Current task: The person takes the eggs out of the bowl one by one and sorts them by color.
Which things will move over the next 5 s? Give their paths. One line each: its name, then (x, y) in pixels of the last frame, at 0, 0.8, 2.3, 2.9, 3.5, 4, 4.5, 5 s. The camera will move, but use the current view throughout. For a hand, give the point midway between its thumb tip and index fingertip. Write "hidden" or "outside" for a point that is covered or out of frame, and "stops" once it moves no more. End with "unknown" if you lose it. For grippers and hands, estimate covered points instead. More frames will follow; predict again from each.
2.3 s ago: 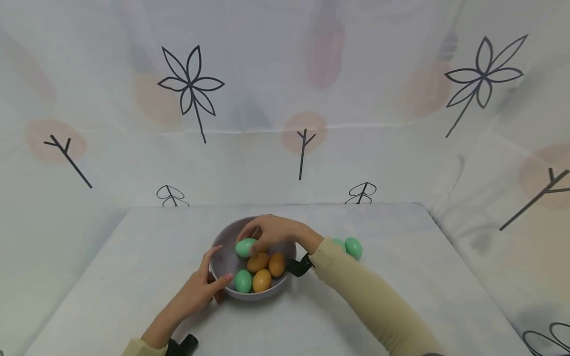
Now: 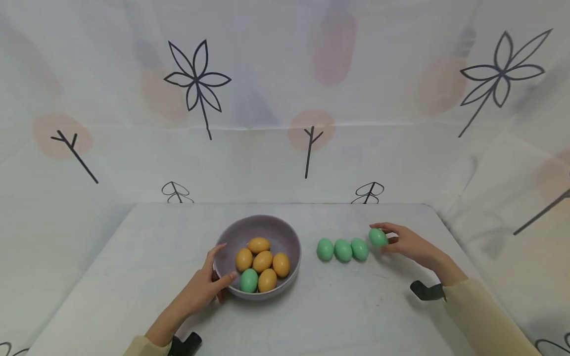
right hand: (385, 240) (383, 249) (386, 238) (367, 228) (332, 228) (293, 230) (255, 239) (246, 264)

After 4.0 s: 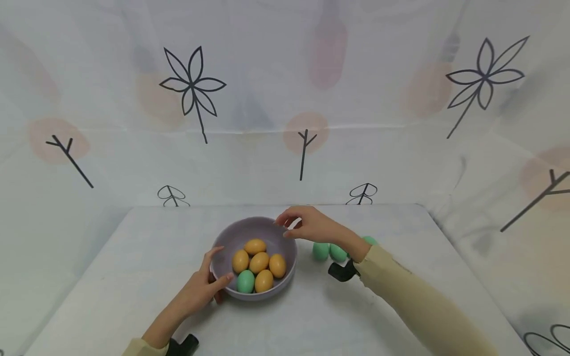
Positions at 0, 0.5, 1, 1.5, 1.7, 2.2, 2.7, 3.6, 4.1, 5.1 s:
green egg: (245, 282) (245, 282) (245, 282) (245, 282) (246, 284) (246, 284) (244, 281) (257, 267) (274, 258) (327, 238)
right hand: (288, 230) (251, 240) (243, 265) (252, 281) (252, 285) (250, 289) (249, 284) (262, 269) (279, 259) (336, 237)

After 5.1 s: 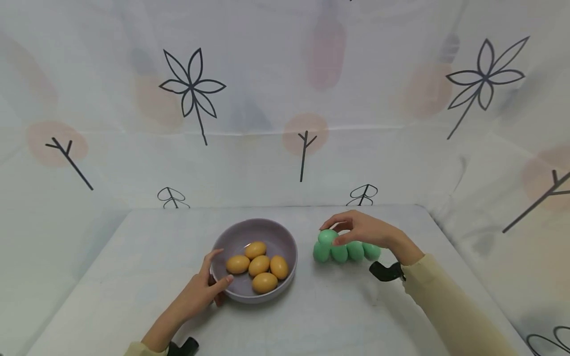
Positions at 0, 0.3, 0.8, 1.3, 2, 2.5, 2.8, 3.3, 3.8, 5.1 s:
green egg: (328, 239) (347, 238) (376, 231) (393, 239) (389, 246) (386, 246) (386, 246) (387, 245) stops
right hand: (336, 239) (355, 237) (382, 229) (398, 233) (395, 246) (392, 245) (392, 245) (394, 244) (396, 237) (331, 228)

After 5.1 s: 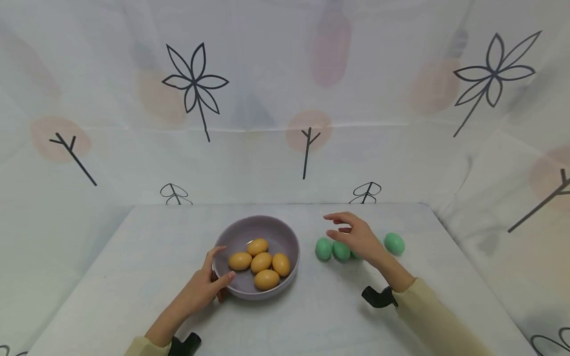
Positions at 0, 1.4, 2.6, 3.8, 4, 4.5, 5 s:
yellow-orange egg: (257, 247) (257, 247) (257, 247) (264, 242) (267, 239) (287, 227) (312, 226)
right hand: (334, 226) (259, 230) (263, 247) (267, 243) (271, 241) (289, 227) (313, 226)

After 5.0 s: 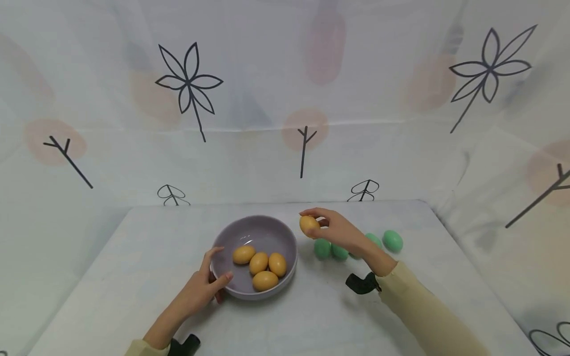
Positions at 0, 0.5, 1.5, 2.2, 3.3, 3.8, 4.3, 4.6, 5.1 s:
yellow-orange egg: (309, 225) (328, 240) (328, 272) (328, 280) (325, 280) (324, 286) stops
right hand: (311, 225) (331, 241) (334, 274) (334, 282) (334, 280) (329, 266) (307, 252) (286, 248) (253, 242)

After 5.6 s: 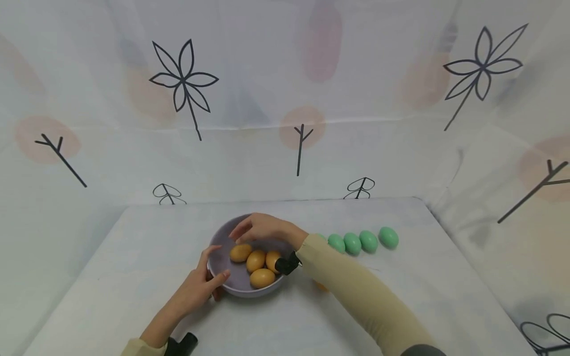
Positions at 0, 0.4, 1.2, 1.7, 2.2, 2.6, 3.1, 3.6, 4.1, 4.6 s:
yellow-orange egg: (240, 253) (240, 253) (240, 255) (240, 253) (243, 246) (249, 240) (263, 238) (282, 237) (307, 245) (336, 257)
right hand: (241, 242) (242, 248) (241, 255) (242, 252) (245, 246) (250, 240) (266, 236) (286, 235) (312, 241) (341, 253)

